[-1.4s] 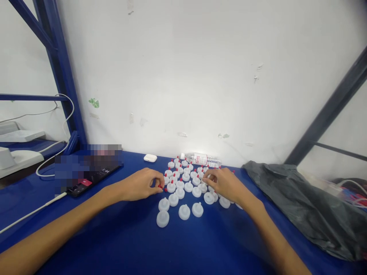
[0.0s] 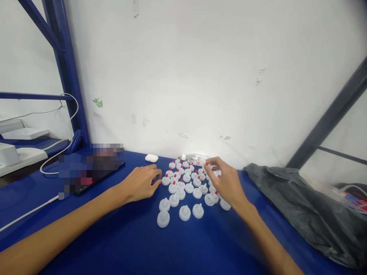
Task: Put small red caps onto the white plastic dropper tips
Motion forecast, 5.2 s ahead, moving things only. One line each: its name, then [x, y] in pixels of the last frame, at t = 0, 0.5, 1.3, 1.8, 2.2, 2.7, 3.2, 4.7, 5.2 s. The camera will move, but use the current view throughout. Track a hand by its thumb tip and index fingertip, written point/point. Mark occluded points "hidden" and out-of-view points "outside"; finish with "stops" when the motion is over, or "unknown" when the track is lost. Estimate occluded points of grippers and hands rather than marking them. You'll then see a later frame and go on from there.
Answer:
white plastic dropper tip: [209, 167] [179, 194] [209, 177] [207, 181] hidden hidden hidden hidden hidden
white plastic dropper tip: [173, 188] [173, 188] [173, 188] [173, 188] [173, 188] [173, 188] [173, 188] [187, 172] hidden
left hand: [159, 179]/[159, 182] [175, 193]/[170, 199] [160, 186]/[156, 189] [157, 187]/[155, 192] [157, 185]/[156, 190] [160, 181]/[157, 188] [165, 182]/[174, 180] [162, 165]/[155, 180] [154, 179]/[155, 181]
right hand: [206, 166]/[205, 166] [172, 198]/[167, 189] [207, 175]/[206, 177] [210, 182]/[212, 186] [209, 202]/[208, 198] [209, 203]/[205, 204] [211, 210]/[205, 209] [191, 175]/[186, 172] [177, 184]/[171, 184]

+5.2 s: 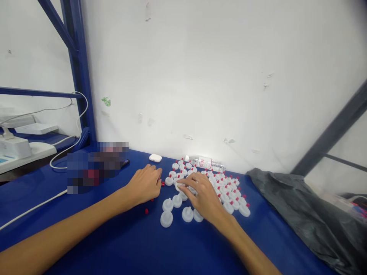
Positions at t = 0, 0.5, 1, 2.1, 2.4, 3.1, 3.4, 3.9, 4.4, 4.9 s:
white plastic dropper tip: [169, 181] [169, 182] [181, 183] [169, 179] [165, 190] stops
white plastic dropper tip: hidden hidden hidden hidden hidden [179, 173] [177, 175] [193, 165] hidden hidden
left hand: [157, 178]/[158, 181] [168, 177]/[170, 178] [176, 178]/[175, 180] [160, 176]/[164, 177] [159, 176]/[162, 178] [166, 172]/[167, 175] [169, 174]/[166, 182] [164, 163]/[157, 177] [161, 178]/[162, 182] [162, 175]/[162, 181]
right hand: [180, 184]/[174, 184] [181, 185]/[174, 185] [179, 185]/[175, 174] [168, 176]/[164, 178] [168, 179]/[166, 182] [180, 172]/[177, 171] [172, 178]/[167, 175] [188, 166]/[187, 163] [184, 182]/[185, 184] [180, 179]/[180, 180]

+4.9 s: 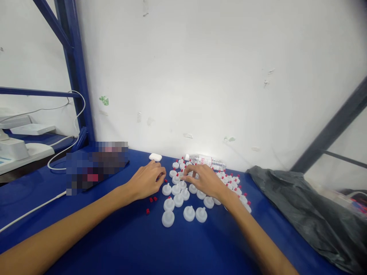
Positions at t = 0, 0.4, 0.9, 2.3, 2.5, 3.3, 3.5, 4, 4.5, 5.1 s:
white plastic dropper tip: [173, 173] [173, 173] hidden [172, 171] [173, 168] [200, 156] [215, 158] hidden hidden hidden
left hand: [162, 175]/[163, 181] [166, 171]/[167, 175] [171, 175]/[166, 183] [172, 163]/[161, 176] [171, 162]/[160, 177] unknown
right hand: [180, 178]/[181, 179] [173, 181]/[172, 175] [174, 180]/[164, 167] [173, 172]/[159, 161] [172, 169]/[160, 161] [198, 154]/[192, 151] [206, 152]/[205, 152] [178, 174]/[174, 175] [182, 171]/[179, 177] [179, 176]/[173, 176]

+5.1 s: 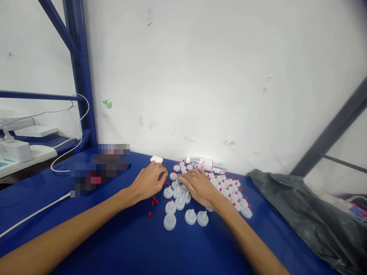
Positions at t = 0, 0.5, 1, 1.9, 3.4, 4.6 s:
right hand: [181, 179]/[175, 179] [183, 177]/[179, 176] [183, 176]/[179, 175] [192, 169]/[187, 165] [181, 175]/[175, 175] [192, 168]/[186, 171]

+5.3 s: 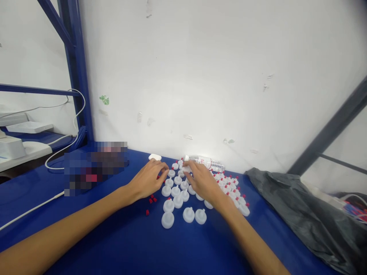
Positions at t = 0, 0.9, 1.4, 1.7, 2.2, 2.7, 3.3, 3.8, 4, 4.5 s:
white plastic dropper tip: hidden hidden hidden [198, 166] [176, 177] [195, 161] hidden hidden hidden hidden
white plastic dropper tip: hidden hidden hidden hidden hidden hidden hidden hidden [192, 156] [174, 166]
left hand: [168, 171]/[168, 175] [163, 169]/[166, 175] [163, 174]/[165, 180] [164, 174]/[166, 177] [172, 172]/[169, 180] [161, 155]/[154, 168] [163, 172]/[166, 174] [164, 171]/[165, 175] [164, 164]/[167, 168] [166, 165]/[165, 172]
right hand: [185, 172]/[180, 168] [191, 168]/[187, 173] [195, 167]/[193, 175] [195, 164]/[194, 170] [175, 180]/[171, 184] [196, 164]/[189, 165] [196, 166]/[192, 169] [184, 162]/[187, 167] [185, 156]/[185, 155] [169, 172]/[166, 165]

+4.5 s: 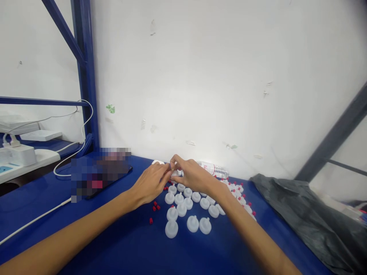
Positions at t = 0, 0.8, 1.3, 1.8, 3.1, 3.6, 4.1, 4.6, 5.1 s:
white plastic dropper tip: [178, 173] [193, 168] hidden hidden hidden hidden hidden hidden hidden
white plastic dropper tip: hidden hidden hidden hidden hidden hidden hidden [188, 165] [172, 169]
left hand: [170, 171]/[168, 178] [166, 177]/[169, 180] [165, 180]/[169, 181] [167, 173]/[170, 177] [167, 158]/[157, 172] [169, 169]/[167, 176] [164, 176]/[166, 179] unknown
right hand: [172, 178]/[170, 171] [193, 166]/[189, 167] [188, 167]/[187, 166] [176, 170]/[175, 170] [170, 167]/[157, 163] [181, 164]/[180, 164] [182, 165]/[183, 169] [184, 165]/[182, 164] [170, 173]/[166, 165]

